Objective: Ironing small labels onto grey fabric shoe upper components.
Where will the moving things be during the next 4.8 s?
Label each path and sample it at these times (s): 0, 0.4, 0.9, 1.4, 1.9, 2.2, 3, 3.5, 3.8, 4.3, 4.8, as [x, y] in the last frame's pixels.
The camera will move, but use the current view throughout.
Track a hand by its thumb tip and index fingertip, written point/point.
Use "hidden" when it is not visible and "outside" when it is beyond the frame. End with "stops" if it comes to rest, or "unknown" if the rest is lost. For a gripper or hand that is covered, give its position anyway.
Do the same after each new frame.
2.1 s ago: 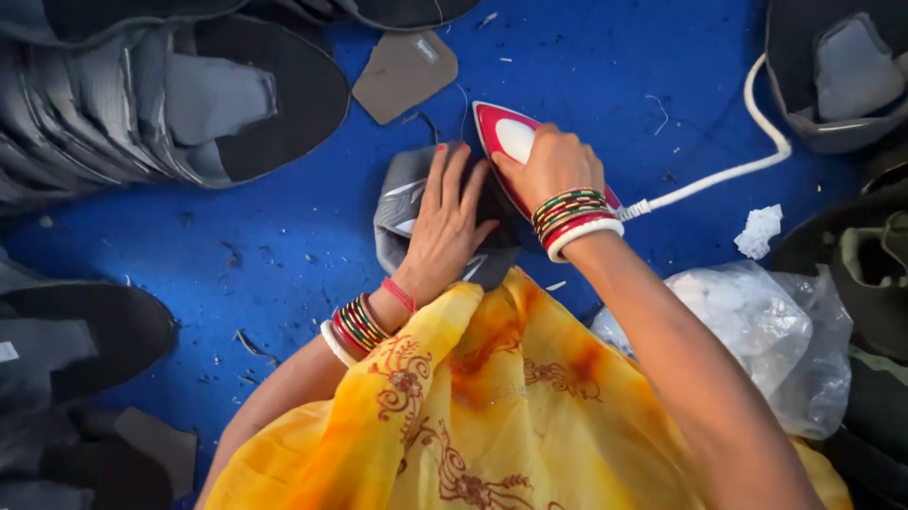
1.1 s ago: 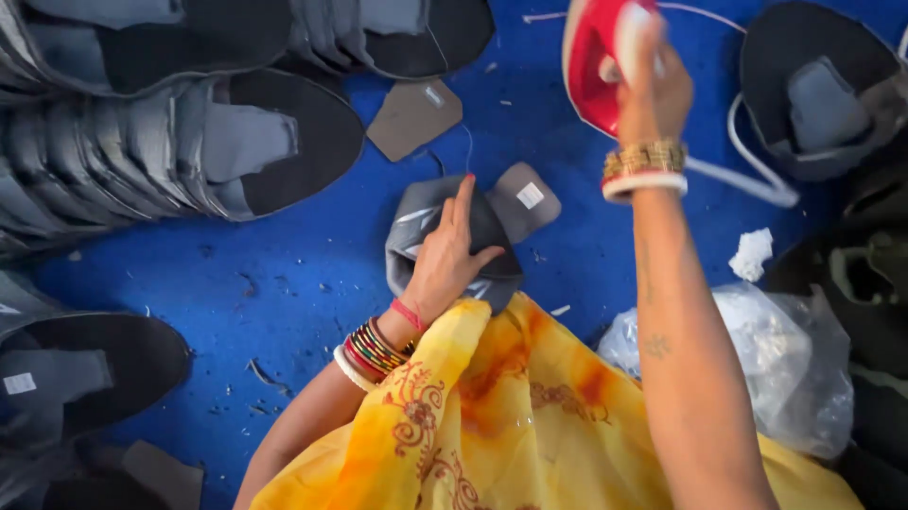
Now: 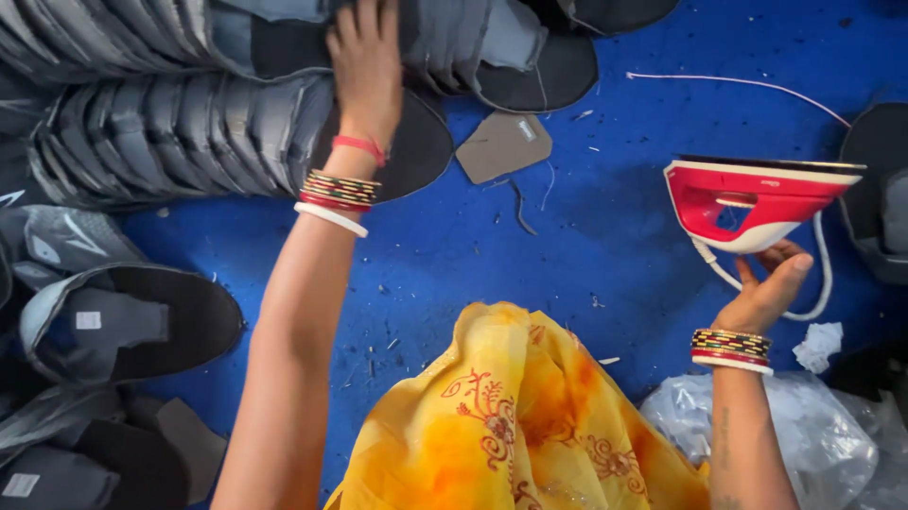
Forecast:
red and white iron: [752, 201] [746, 191] [746, 191] [746, 191] [746, 191] [746, 191] [746, 191] [727, 199] [639, 263] [614, 265] [605, 261]
grey fabric shoe upper: [305, 35] [493, 126] [613, 311] [602, 283] [584, 273] [559, 269] [534, 268] [528, 273] [522, 271] [523, 283] [533, 292]
small white label: hidden hidden hidden hidden [840, 368] [814, 335] [602, 245] [601, 251] hidden hidden hidden
left hand: [392, 48]/[394, 3] [385, 130]/[415, 106] [557, 248]/[540, 241] [614, 315]/[624, 293] [601, 290]/[605, 270] [591, 288]/[596, 265] [579, 287]/[594, 246] [572, 288]/[589, 245] [569, 292]/[589, 245] [556, 299]/[565, 276] [555, 299]/[544, 238]
right hand: [813, 263]/[772, 242] [755, 282]/[739, 277] [519, 286]/[521, 263] [852, 376]/[863, 366] [835, 373]/[854, 372] [814, 342]/[818, 337] [610, 248]/[619, 251] [724, 203]/[738, 201] [615, 240]/[661, 256] [597, 235]/[635, 242] [586, 244]/[623, 250]

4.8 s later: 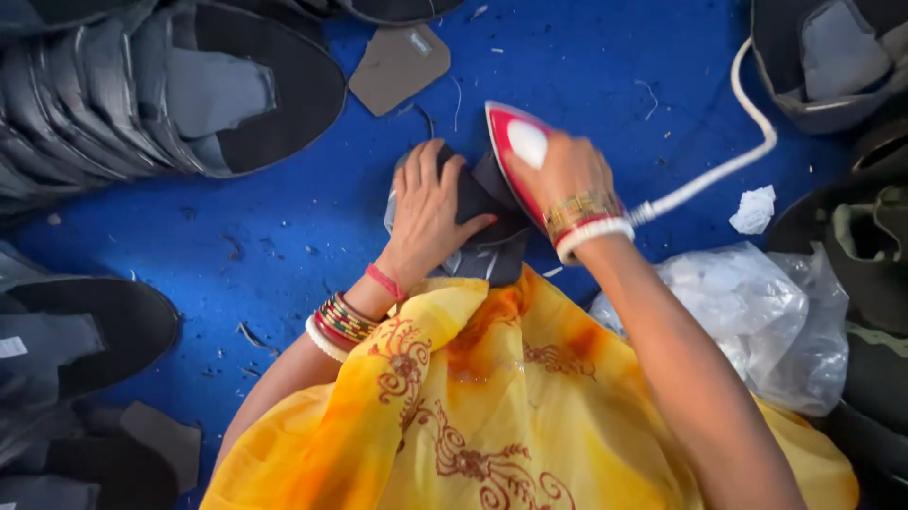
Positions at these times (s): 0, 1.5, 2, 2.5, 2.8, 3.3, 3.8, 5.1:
red and white iron: [539, 170] [697, 87] stops
grey fabric shoe upper: hidden outside [344, 60] [446, 85] [428, 83] [411, 90] [432, 85] [482, 117]
small white label: hidden hidden hidden [581, 275] [581, 275] [581, 275] hidden [556, 221]
left hand: [490, 220]/[463, 157] outside [245, 91]/[271, 79] [392, 119]/[402, 107] [387, 115]/[370, 126] [351, 132]/[351, 131] [383, 115]/[405, 38] [428, 131]/[461, 68]
right hand: [510, 153]/[552, 153] [759, 137]/[722, 110] [580, 274]/[595, 243] [560, 321]/[553, 318] [571, 336]/[576, 312] [561, 332]/[553, 278] [528, 273]/[529, 247] [564, 224]/[558, 225]

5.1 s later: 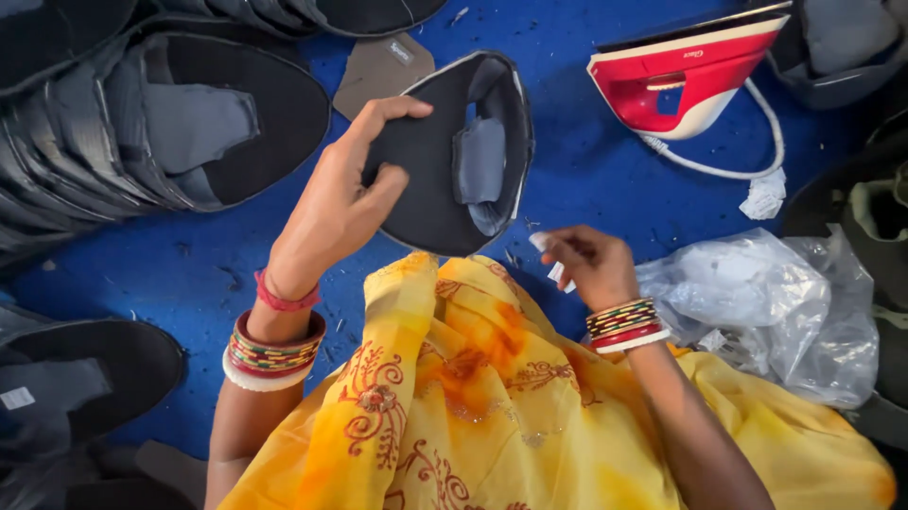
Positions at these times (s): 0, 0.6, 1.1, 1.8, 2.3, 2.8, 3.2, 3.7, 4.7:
red and white iron: [681, 76] [681, 76] [681, 76] [681, 76] [681, 76] [681, 76] [681, 76] [681, 76] [590, 129]
grey fabric shoe upper: [447, 156] [451, 161] [492, 166] [477, 177] stops
small white label: [541, 242] [487, 161] [592, 159] [559, 151] [554, 146] [552, 158] [545, 147] [547, 147] [548, 157]
left hand: [393, 174]/[421, 110] [404, 174]/[426, 115] [510, 206]/[546, 161] [505, 205]/[532, 176] [518, 193]/[540, 149] [519, 195]/[531, 167] [517, 197]/[538, 150] [521, 195]/[535, 148] [511, 219]/[517, 204]
right hand: [550, 244]/[545, 244] [481, 205]/[493, 159] [578, 187]/[592, 163] [566, 159]/[568, 152] [558, 152]/[566, 143] [560, 155]/[555, 131] [556, 146]/[561, 137] [571, 152]/[589, 152] [553, 111]/[605, 105]

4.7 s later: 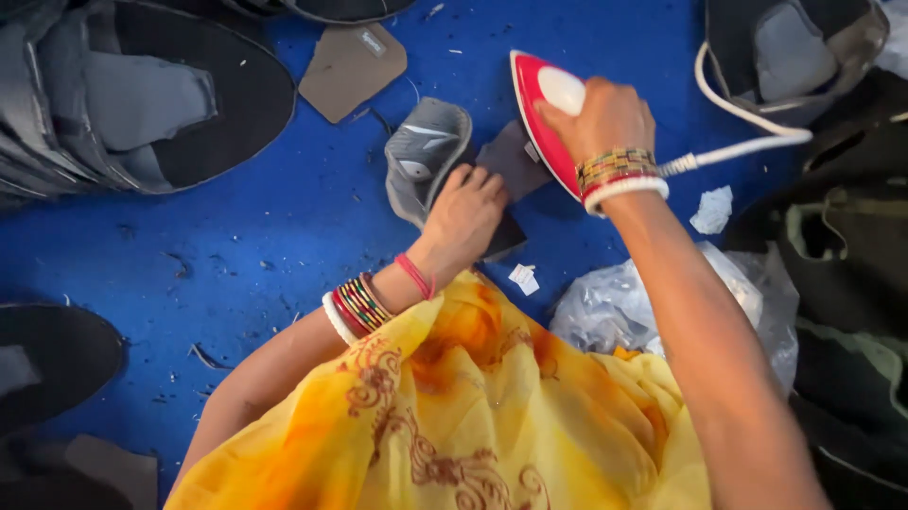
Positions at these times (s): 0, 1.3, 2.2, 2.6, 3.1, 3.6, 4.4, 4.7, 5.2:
red and white iron: [570, 127] [591, 6] [668, 106] stops
grey fabric shoe upper: [457, 173] [417, 162] outside outside hidden hidden hidden hidden hidden
grey fabric shoe upper: [177, 96] [177, 96] [227, 101] [323, 124] [408, 159] [465, 181] [455, 188] [451, 183] [445, 199]
small white label: [531, 152] [450, 108] outside outside hidden hidden hidden hidden hidden
small white label: hidden hidden hidden hidden hidden hidden hidden [633, 286] [503, 145]
left hand: [492, 211]/[498, 196] [367, 148]/[328, 85] [247, 47]/[249, 29] [294, 178]/[297, 137] [512, 219]/[545, 135] [493, 205]/[513, 164] [490, 204]/[509, 161] [486, 204]/[503, 161] [484, 216]/[492, 151]
right hand: [537, 108]/[585, 105] outside/[609, 20] [702, 200]/[702, 184] [445, 265]/[444, 241] [428, 229]/[431, 173] [686, 320]/[685, 315] [651, 321]/[654, 317] [654, 286]/[652, 283] [514, 143]/[519, 142]

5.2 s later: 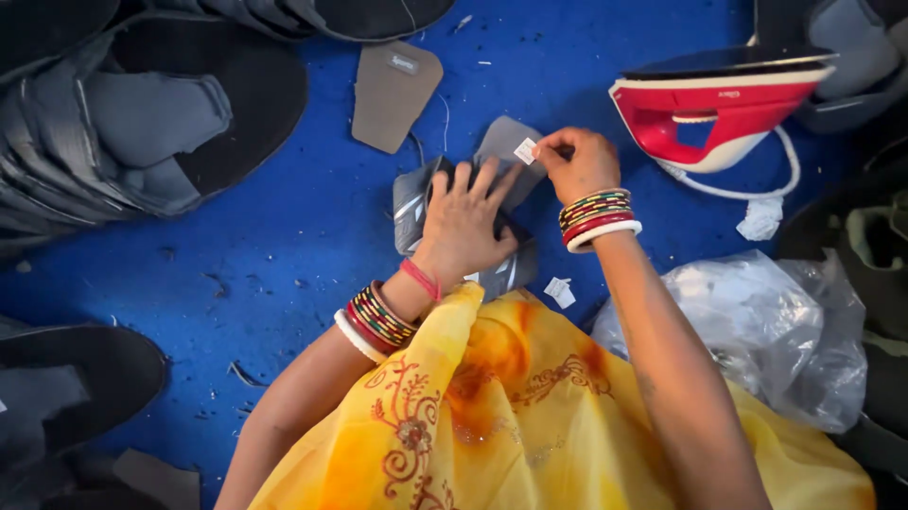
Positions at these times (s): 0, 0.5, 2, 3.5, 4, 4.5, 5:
red and white iron: [715, 113] [715, 113] [543, 143] [660, 47] [672, 65] stops
grey fabric shoe upper: [465, 213] [463, 216] [457, 216] outside hidden hidden hidden
grey fabric shoe upper: outside outside outside outside outside [428, 202] [516, 189]
small white label: [526, 150] [516, 147] hidden outside hidden hidden hidden
left hand: [507, 232]/[514, 163] [511, 239]/[504, 158] [504, 227]/[501, 185] [206, 72]/outside outside [264, 155]/[305, 175] [527, 240]/[563, 210]
right hand: [538, 151]/[543, 150] [533, 152]/[549, 151] [490, 131]/[536, 109] [632, 88]/[652, 81] [642, 130]/[699, 96] [440, 279]/[458, 209] [622, 198]/[618, 176]

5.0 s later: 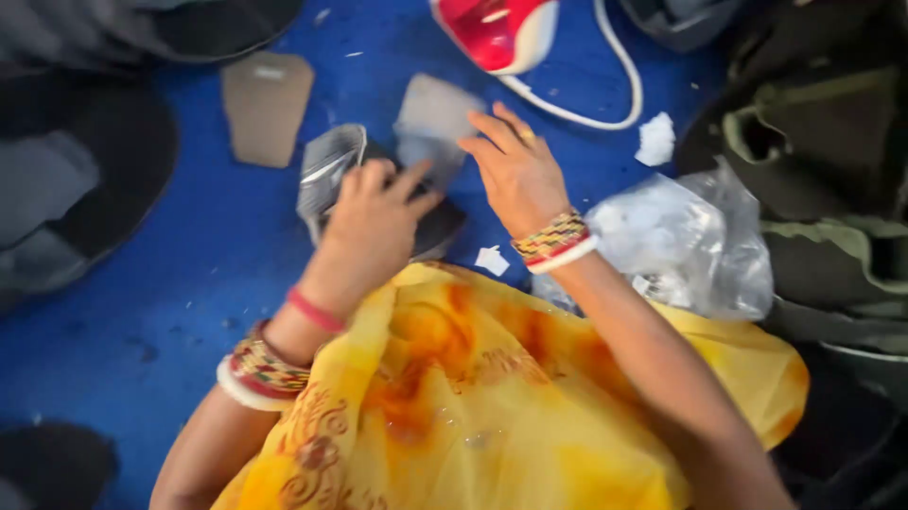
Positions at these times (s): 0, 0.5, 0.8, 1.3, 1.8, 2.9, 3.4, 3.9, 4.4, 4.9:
red and white iron: [497, 31] [497, 31] [497, 31] [497, 31] [497, 31] [411, 119] [404, 126] [391, 57] outside outside
grey fabric shoe upper: [386, 177] [376, 183] [370, 186] [357, 188] [358, 190] [336, 200] [328, 201] [349, 207] outside hidden
small white label: hidden [619, 283] [539, 217] [417, 101] [406, 110] hidden hidden [379, 133] [379, 133] hidden
left hand: [410, 224]/[433, 184] [400, 214]/[421, 171] [404, 217]/[413, 175] [413, 194]/[399, 116] [408, 189]/[394, 120] [397, 220]/[392, 179] [415, 229]/[388, 184] [364, 232]/[383, 195] outside outside
right hand: [485, 156]/[473, 136] [611, 281]/[616, 274] [554, 224]/[552, 217] [421, 110]/[431, 96] [471, 75]/[527, 53] [368, 107]/[412, 80] [359, 121]/[401, 101] [352, 48]/[406, 31] [472, 23]/outside [487, 42]/[522, 11]

